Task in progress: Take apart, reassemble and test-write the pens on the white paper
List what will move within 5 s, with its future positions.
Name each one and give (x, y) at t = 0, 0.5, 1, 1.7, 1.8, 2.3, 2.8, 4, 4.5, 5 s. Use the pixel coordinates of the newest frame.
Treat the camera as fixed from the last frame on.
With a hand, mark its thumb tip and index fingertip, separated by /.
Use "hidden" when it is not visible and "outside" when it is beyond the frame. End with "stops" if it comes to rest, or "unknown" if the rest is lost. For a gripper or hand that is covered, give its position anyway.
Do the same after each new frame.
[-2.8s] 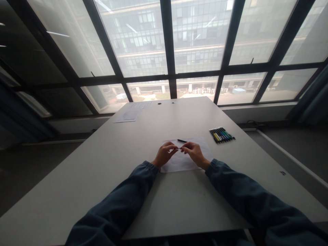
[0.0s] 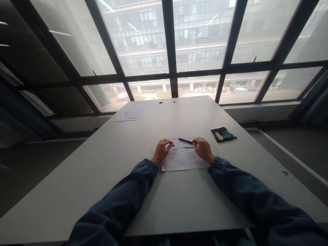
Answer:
left hand: (172, 144)/(173, 144) (173, 144)/(173, 145) (175, 149)/(175, 148) (174, 149)/(175, 149) (174, 148)/(175, 149) (175, 145)/(175, 145) (176, 146)/(176, 146) (179, 149)/(180, 147) (172, 144)/(173, 141) (174, 145)/(173, 144)
right hand: (195, 143)/(193, 144) (194, 143)/(192, 145) (192, 147)/(191, 147) (192, 147)/(192, 149) (192, 147)/(192, 149) (191, 144)/(190, 146) (189, 146)/(189, 148) (186, 149)/(185, 151) (189, 146)/(188, 148) (188, 149)/(187, 151)

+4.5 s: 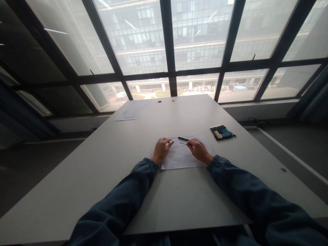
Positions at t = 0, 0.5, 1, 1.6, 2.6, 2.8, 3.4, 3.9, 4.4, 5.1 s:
small black pen tip: (172, 142) (173, 143) (173, 143) (176, 145) (176, 146) (177, 146) (177, 146) (179, 147) (179, 146) hidden
left hand: (172, 143)/(172, 140) (173, 144)/(172, 143) (173, 143)/(173, 143) (175, 145)/(175, 145) (176, 146)/(176, 146) (177, 146)/(176, 146) (177, 147)/(177, 146) (178, 147)/(180, 146) stops

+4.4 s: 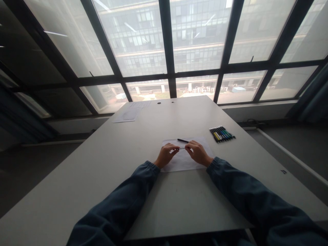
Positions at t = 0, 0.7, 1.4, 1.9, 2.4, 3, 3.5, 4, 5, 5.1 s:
thin ink refill: (182, 148) (181, 148) (174, 140) (174, 140) (173, 140) (175, 144) hidden hidden hidden hidden
left hand: (179, 150)/(181, 149) (179, 149)/(180, 149) (171, 142)/(172, 143) (168, 143)/(169, 143) (168, 142)/(168, 143) (172, 145)/(173, 145) (175, 147)/(176, 146) (176, 148)/(177, 143) stops
right hand: (186, 148)/(185, 150) (184, 150)/(183, 151) (190, 146)/(188, 144) (192, 146)/(191, 145) (193, 142)/(191, 142) (191, 144)/(188, 144) (189, 146)/(185, 145) (188, 146)/(185, 146) (186, 149)/(184, 147) (187, 149)/(184, 146)

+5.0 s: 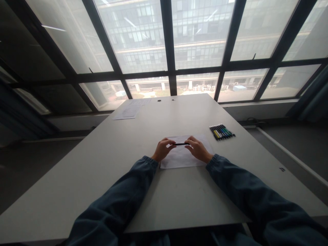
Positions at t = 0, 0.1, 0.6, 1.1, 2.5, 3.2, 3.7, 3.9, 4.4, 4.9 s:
left hand: (176, 146)/(176, 143) (176, 146)/(177, 142) (177, 147)/(177, 143) (176, 147)/(177, 143) (173, 141)/(171, 149) (176, 143)/(174, 147) (176, 144)/(176, 142) (176, 143)/(176, 140) (175, 142)/(173, 150) (175, 143)/(174, 148)

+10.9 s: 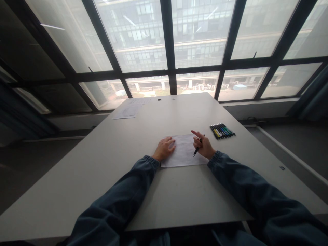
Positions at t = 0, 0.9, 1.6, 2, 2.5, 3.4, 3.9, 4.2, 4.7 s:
black pen barrel: (199, 145) (199, 139) (195, 138) (196, 138) (198, 137) (182, 144) (182, 143) (183, 143) (227, 114)
left hand: (174, 146)/(176, 141) (179, 152)/(180, 142) (179, 151)/(180, 142) unknown
right hand: (197, 132)/(193, 132) (190, 137)/(189, 137) (187, 142)/(189, 143) (188, 141)/(190, 143) (194, 134)/(189, 135) (187, 143)/(184, 143) (185, 143)/(185, 144) (185, 145)/(185, 144) (228, 117)/(229, 117)

